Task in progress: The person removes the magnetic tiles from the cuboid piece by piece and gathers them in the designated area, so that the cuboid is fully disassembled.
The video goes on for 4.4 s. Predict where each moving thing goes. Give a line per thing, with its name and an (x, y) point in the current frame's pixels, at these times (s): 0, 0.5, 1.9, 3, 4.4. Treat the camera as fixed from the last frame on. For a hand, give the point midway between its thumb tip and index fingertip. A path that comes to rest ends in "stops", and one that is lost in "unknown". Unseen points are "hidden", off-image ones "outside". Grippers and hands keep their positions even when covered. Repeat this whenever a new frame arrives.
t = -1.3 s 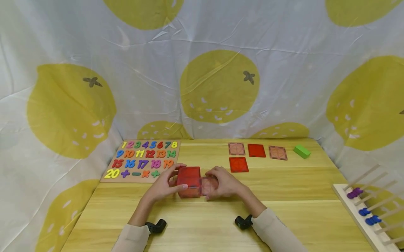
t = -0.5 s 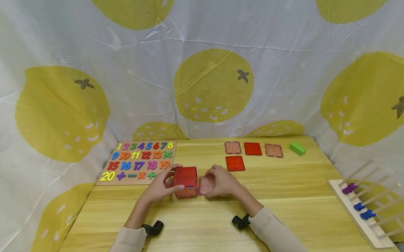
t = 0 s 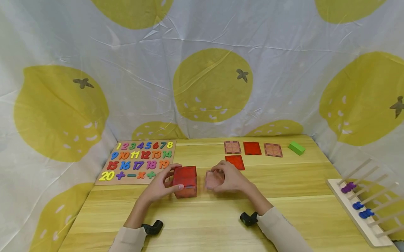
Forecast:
pink square magnetic tile: (215, 181) (228, 177) (257, 165) stops
right hand: (208, 181) (221, 178) (250, 169) (245, 167) (198, 175)

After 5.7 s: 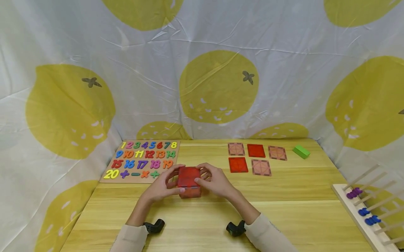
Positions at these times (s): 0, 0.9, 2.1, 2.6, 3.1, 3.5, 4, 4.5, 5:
red square magnetic tile: (189, 176) (190, 176) (227, 169) (251, 167) (271, 165) (282, 167) stops
right hand: (191, 175) (193, 172) (230, 165) (256, 164) (276, 162) (287, 164) (287, 166) (286, 168) (289, 171)

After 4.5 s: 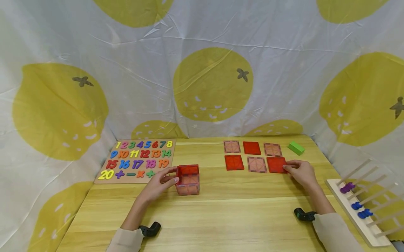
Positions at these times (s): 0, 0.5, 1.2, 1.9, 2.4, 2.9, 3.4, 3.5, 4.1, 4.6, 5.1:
pink square magnetic tile: (188, 190) (188, 190) (188, 190) (188, 190) (188, 190) (188, 190) (188, 189) (188, 189) (188, 190) (189, 189) (195, 184)
right hand: (281, 165) (284, 168) (274, 158) (241, 164) (216, 171) (195, 182) (189, 185) (188, 186) (184, 188) (188, 188) (197, 182)

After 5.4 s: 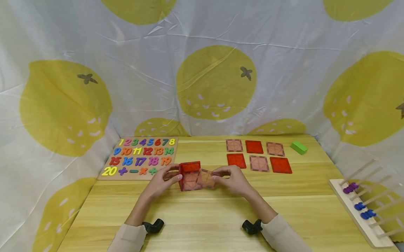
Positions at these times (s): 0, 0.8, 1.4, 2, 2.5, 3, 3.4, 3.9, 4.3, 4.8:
pink square magnetic tile: (206, 178) (233, 180) (239, 182) stops
right hand: (207, 177) (234, 175) (240, 177) (238, 181) (238, 179) (237, 170) (224, 166) (202, 169) (194, 170) (192, 170)

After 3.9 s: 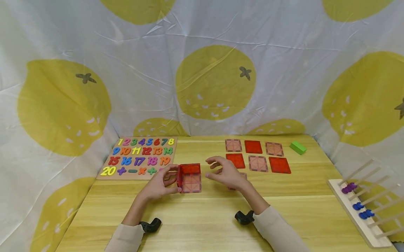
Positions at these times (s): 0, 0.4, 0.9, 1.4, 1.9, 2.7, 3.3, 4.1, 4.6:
red square magnetic tile: (190, 169) (190, 169) (190, 169) (190, 169) (191, 169) (201, 164) (227, 166) (257, 173) (264, 182)
right hand: (201, 169) (193, 170) (191, 170) (188, 170) (188, 167) (199, 163) (226, 163) (259, 168) (264, 174)

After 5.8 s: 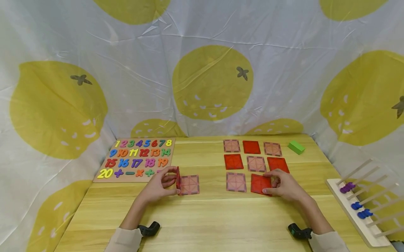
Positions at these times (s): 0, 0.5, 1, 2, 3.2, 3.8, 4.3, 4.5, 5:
pink square magnetic tile: (189, 185) (189, 185) (189, 185) (189, 185) (189, 185) (189, 186) (191, 184) (194, 184) (199, 183)
right hand: (260, 183) (260, 178) (249, 174) (205, 177) (186, 182) (183, 187) (186, 186) (188, 186) (193, 184)

